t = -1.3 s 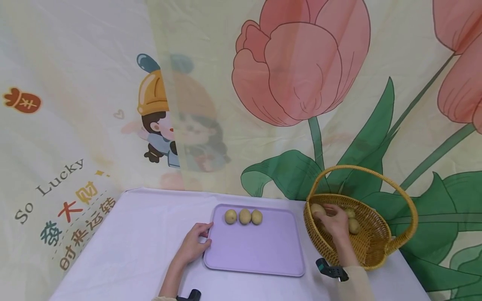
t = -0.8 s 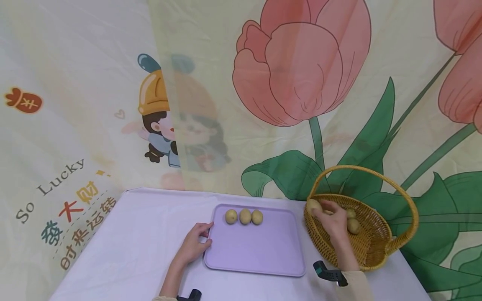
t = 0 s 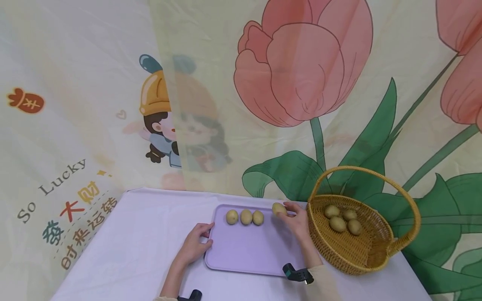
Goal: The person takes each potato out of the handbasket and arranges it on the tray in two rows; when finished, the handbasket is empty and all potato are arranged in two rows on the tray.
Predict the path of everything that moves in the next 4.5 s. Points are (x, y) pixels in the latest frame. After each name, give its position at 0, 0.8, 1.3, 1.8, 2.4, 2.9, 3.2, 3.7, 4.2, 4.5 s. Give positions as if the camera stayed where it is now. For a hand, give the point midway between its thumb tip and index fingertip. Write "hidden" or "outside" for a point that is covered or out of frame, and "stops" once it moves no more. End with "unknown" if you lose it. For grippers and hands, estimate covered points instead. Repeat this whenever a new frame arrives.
yellow potato: (279, 210) (272, 218) stops
right hand: (280, 210) (272, 217) (272, 217) (281, 213) (314, 202) (335, 211) (337, 214) (337, 220) stops

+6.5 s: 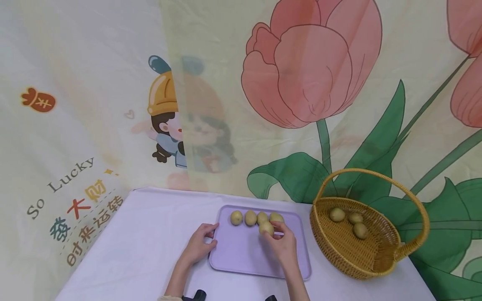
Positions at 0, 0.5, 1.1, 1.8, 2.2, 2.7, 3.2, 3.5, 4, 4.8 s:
yellow potato: (266, 229) (244, 238) (239, 240) (235, 240) stops
right hand: (266, 229) (242, 237) (237, 240) (233, 239) (235, 236) (243, 234) (257, 224) (279, 210) (319, 205) (351, 210)

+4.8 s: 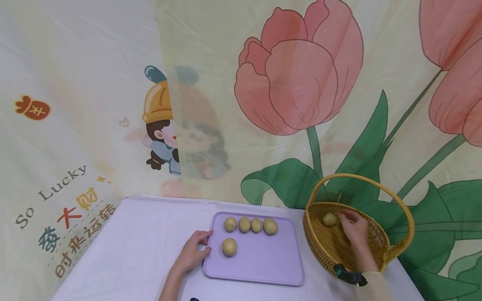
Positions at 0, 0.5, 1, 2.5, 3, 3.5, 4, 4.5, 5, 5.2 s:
yellow potato: (351, 234) (351, 234) (351, 234) (343, 229) (330, 222) (312, 225) (283, 234) (263, 241) (250, 247) (248, 248)
right hand: (342, 214) (352, 221) (353, 228) (344, 226) (334, 223) (315, 224) (283, 232) (263, 239) (249, 246) (247, 246)

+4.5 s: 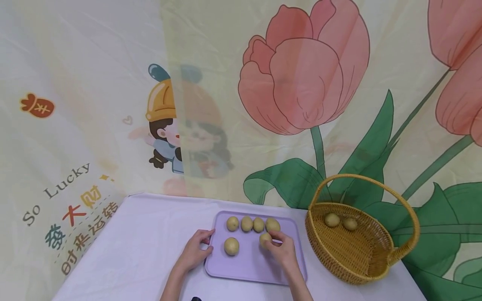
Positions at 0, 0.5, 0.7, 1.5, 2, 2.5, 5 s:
yellow potato: (265, 241) (253, 247) (250, 247) (246, 247) stops
right hand: (266, 239) (252, 245) (249, 245) (244, 246) (248, 242) (262, 230) (354, 222)

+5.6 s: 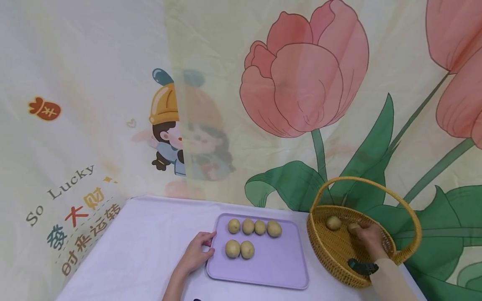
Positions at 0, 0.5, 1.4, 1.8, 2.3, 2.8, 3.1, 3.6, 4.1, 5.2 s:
yellow potato: (354, 228) (355, 224) (330, 219) (315, 223) (298, 225) (283, 233) (275, 239) (265, 248) (263, 252) (262, 251)
right hand: (356, 227) (359, 225) (334, 220) (317, 224) (300, 226) (285, 235) (277, 241) (267, 249) stops

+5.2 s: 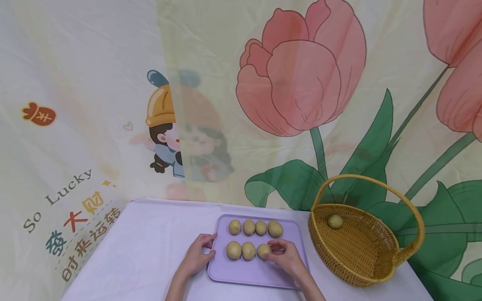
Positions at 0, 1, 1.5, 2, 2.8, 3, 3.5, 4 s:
yellow potato: (335, 221) (335, 221) (335, 221) (335, 221) (333, 220) (332, 220) (331, 220) (325, 222)
right hand: (265, 252) (271, 247) (284, 236) (302, 219) (329, 209) (330, 210) (333, 215) (331, 219)

